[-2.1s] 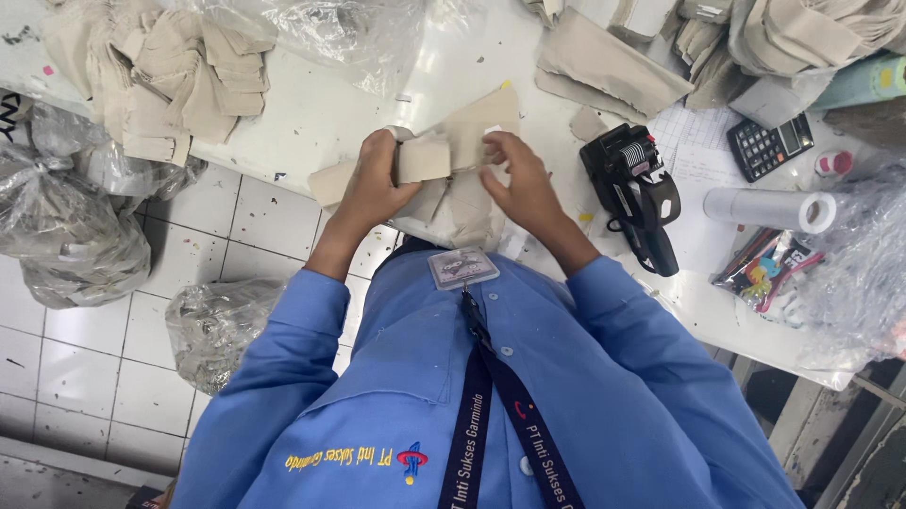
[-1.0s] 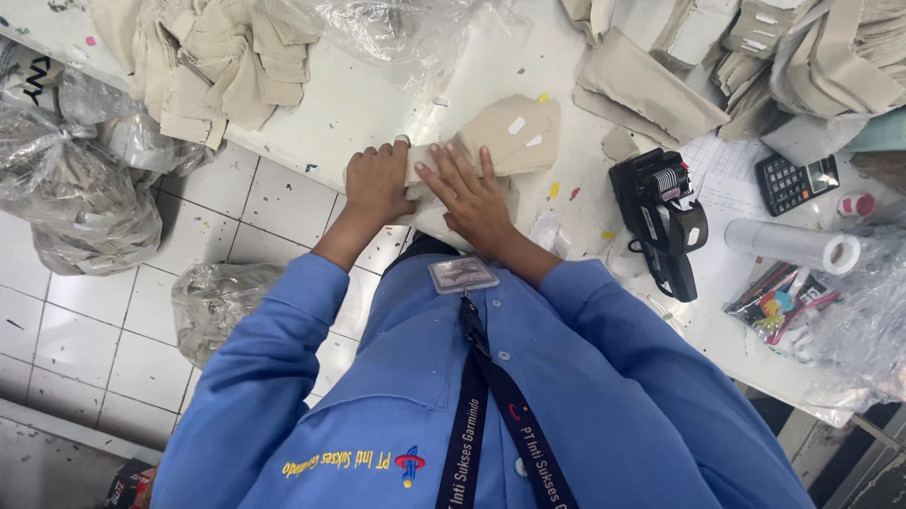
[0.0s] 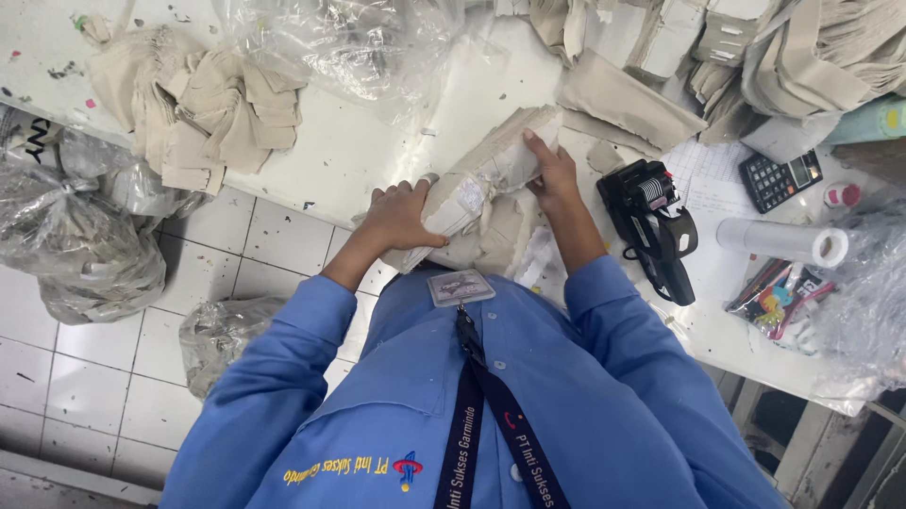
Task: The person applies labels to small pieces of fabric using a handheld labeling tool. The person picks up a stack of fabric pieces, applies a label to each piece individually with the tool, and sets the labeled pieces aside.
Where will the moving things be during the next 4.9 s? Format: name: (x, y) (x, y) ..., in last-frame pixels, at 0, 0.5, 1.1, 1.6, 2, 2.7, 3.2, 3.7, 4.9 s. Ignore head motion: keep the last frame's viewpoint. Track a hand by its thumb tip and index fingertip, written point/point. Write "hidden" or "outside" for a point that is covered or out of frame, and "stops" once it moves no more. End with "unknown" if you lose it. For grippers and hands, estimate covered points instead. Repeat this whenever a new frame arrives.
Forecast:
bundle of beige fabric pieces: (474, 184) (470, 171) (446, 177) (453, 221) (479, 183) (483, 172) (533, 143) (532, 155) (527, 196)
black handheld label gun: (650, 226) (650, 226) (650, 226) (650, 226) (650, 226) (650, 226) (650, 226) (650, 226) (563, 253)
left hand: (451, 248)/(431, 194) (466, 208)/(439, 183) (432, 208)/(398, 136) (418, 238)/(426, 198) (475, 219)/(429, 182) (489, 211)/(488, 139) (564, 144)/(531, 105) (542, 144)/(529, 99) (524, 193)/(508, 199)
right hand: (518, 126)/(542, 135) (509, 130)/(537, 122) (463, 209)/(461, 178) (505, 250)/(509, 210) (534, 198)/(533, 175) (535, 140)/(568, 103) (567, 126)/(610, 96) (591, 198)/(647, 169) (588, 281)/(595, 266)

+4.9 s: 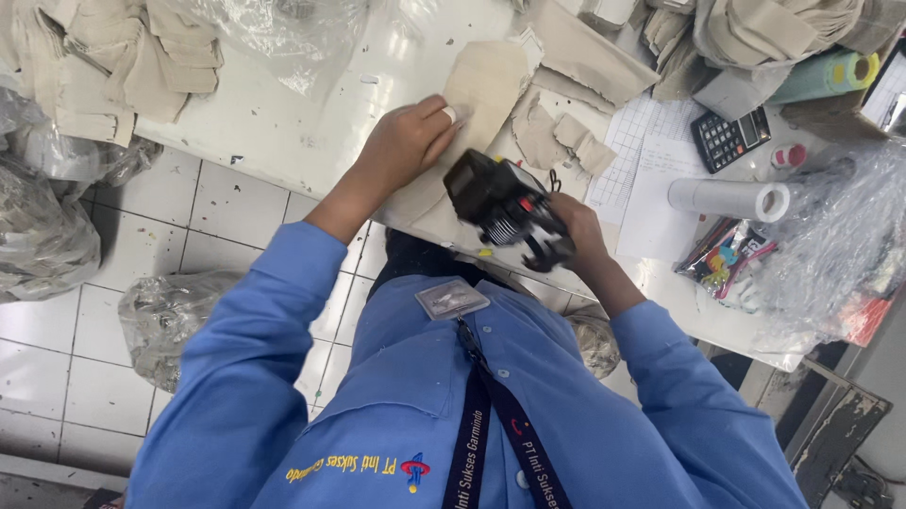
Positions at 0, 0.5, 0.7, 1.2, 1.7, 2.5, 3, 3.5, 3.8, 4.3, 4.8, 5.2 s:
bundle of beige fabric pieces: (460, 139) (449, 122) (452, 116) stops
black handheld label gun: (510, 209) (526, 208) (513, 191) (513, 190) (523, 195) (520, 187) (526, 185) (529, 187) (523, 184) (532, 184) (533, 181) (527, 172)
left hand: (457, 136)/(440, 143) (455, 128)/(425, 129) (463, 128)/(451, 116) (462, 120)/(438, 119) (459, 127)/(438, 126) (462, 116)/(439, 118) (461, 112)/(439, 116) (461, 119)/(442, 119) (461, 114)/(439, 117) (461, 115)/(445, 116) (465, 115)/(446, 111) (467, 103)/(446, 100)
right hand: (533, 236)/(541, 220) (553, 235)/(568, 223) (535, 221)/(555, 214) (557, 227)/(544, 200) (545, 214)/(554, 205) (545, 203)/(555, 197) (551, 196)/(558, 188) (550, 205)/(557, 196) (549, 198)/(550, 189) (552, 204)/(556, 191) (553, 200)/(557, 183) (556, 197)/(557, 182)

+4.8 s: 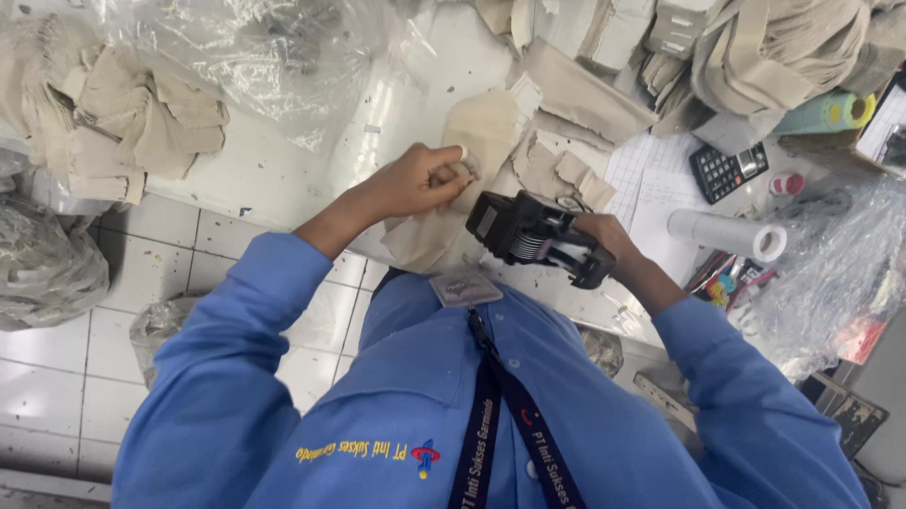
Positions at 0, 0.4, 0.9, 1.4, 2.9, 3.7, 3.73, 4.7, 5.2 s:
black handheld label gun: (537, 236) (530, 225) (528, 222) (528, 221) (549, 224) (542, 229) (541, 226) (539, 216) (533, 213)
left hand: (472, 192)/(453, 187) (474, 178)/(453, 176) (472, 176)/(449, 168) (472, 170)/(452, 173) (471, 185)/(456, 181) (476, 182)/(460, 181) (475, 172)/(457, 173) (467, 177)/(452, 174) (464, 169)/(446, 169)
right hand: (556, 260)/(559, 240) (559, 254)/(559, 237) (561, 249)/(557, 230) (563, 252)/(567, 236) (565, 257)/(568, 244) (568, 249)/(568, 232) (565, 245)/(565, 229) (581, 250)/(574, 230) (569, 242)/(565, 223)

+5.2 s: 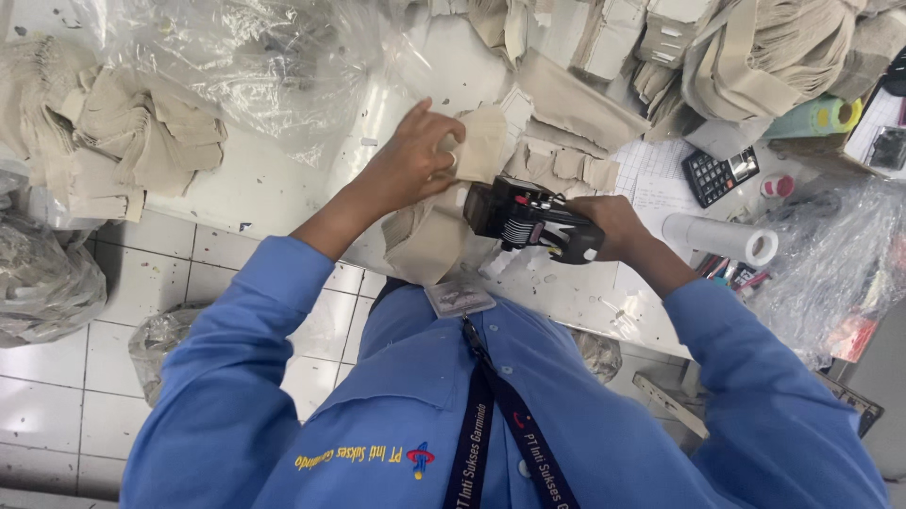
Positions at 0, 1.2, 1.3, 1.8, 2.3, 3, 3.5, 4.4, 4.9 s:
bundle of beige fabric pieces: (453, 192) (453, 193) (452, 194) (456, 201) (462, 192) (479, 208) (464, 205) (480, 222) (482, 220)
black handheld label gun: (531, 219) (535, 211) (544, 219) (525, 217) (557, 213) (575, 236) (569, 215) (573, 223) (536, 257)
left hand: (463, 181)/(445, 181) (467, 182)/(452, 179) (472, 191)/(453, 190) (465, 189)/(452, 180) (475, 164)/(441, 134) (485, 209)/(445, 169) (477, 267)/(433, 232) (489, 213)/(467, 216) (483, 226)/(466, 230)
right hand: (567, 247)/(562, 228) (572, 247)/(569, 228) (577, 248)/(578, 236) (566, 256)/(565, 233) (577, 271)/(581, 249) (552, 287)/(567, 272) (543, 263)/(565, 259) (554, 280)/(570, 271) (562, 302)/(570, 284)

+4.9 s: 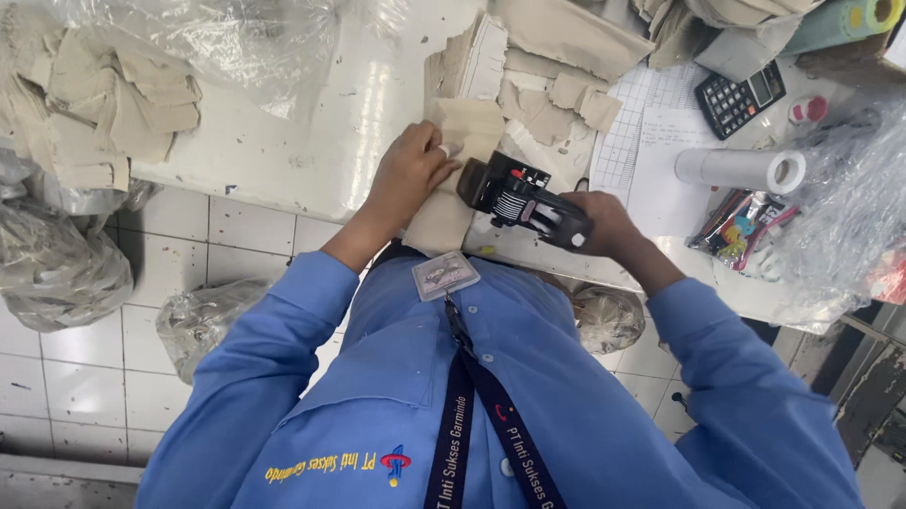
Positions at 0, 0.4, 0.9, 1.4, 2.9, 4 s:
right hand: (554, 246)/(561, 227) (576, 229)/(574, 211) (561, 226)/(565, 207) (569, 217)/(566, 203) (565, 220)/(558, 199) (569, 222)/(558, 197)

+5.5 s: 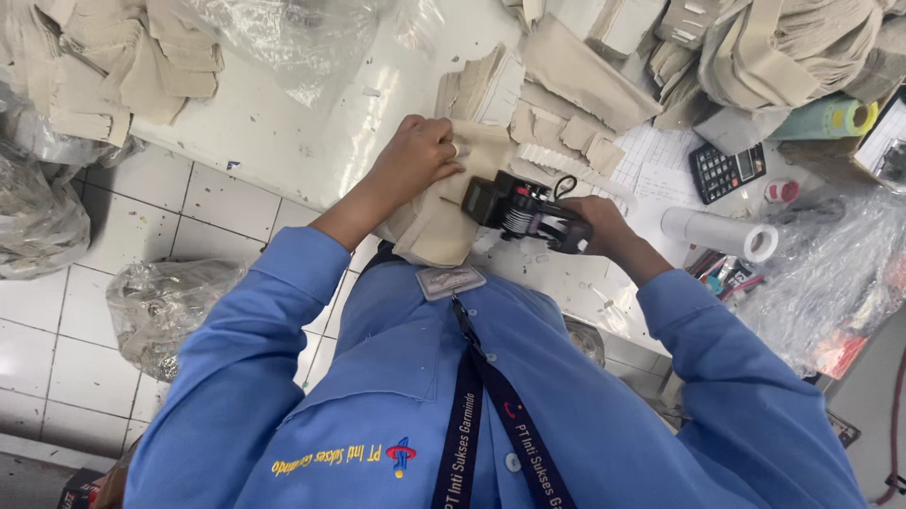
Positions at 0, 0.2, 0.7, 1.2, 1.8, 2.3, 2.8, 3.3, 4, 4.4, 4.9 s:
bundle of beige fabric pieces: (453, 173) (455, 166) (462, 161) (464, 170) (445, 151) (446, 167) (444, 172) (445, 177) (441, 182) (435, 183) (432, 185)
black handheld label gun: (525, 211) (548, 207) (532, 201) (582, 147) (578, 158) (578, 158) (578, 158) (579, 156) (528, 225) (522, 229) (518, 230)
left hand: (465, 165)/(446, 164) (472, 181)/(456, 180) (469, 190)/(436, 156) (474, 211)/(421, 167) (430, 195)/(401, 190) (456, 133)/(437, 115) (433, 157)/(420, 154) (443, 186)/(433, 190) (435, 183)/(428, 184) (440, 198)/(425, 204) (440, 197)/(429, 195)
right hand: (554, 242)/(559, 224) (561, 239)/(565, 223) (554, 248)/(555, 219) (562, 199)/(597, 194) (454, 162)/(474, 163) (483, 146)/(511, 132) (462, 166)/(488, 150) (559, 227)/(615, 206) (523, 270)/(528, 245) (535, 272)/(539, 253) (551, 266)/(552, 245)

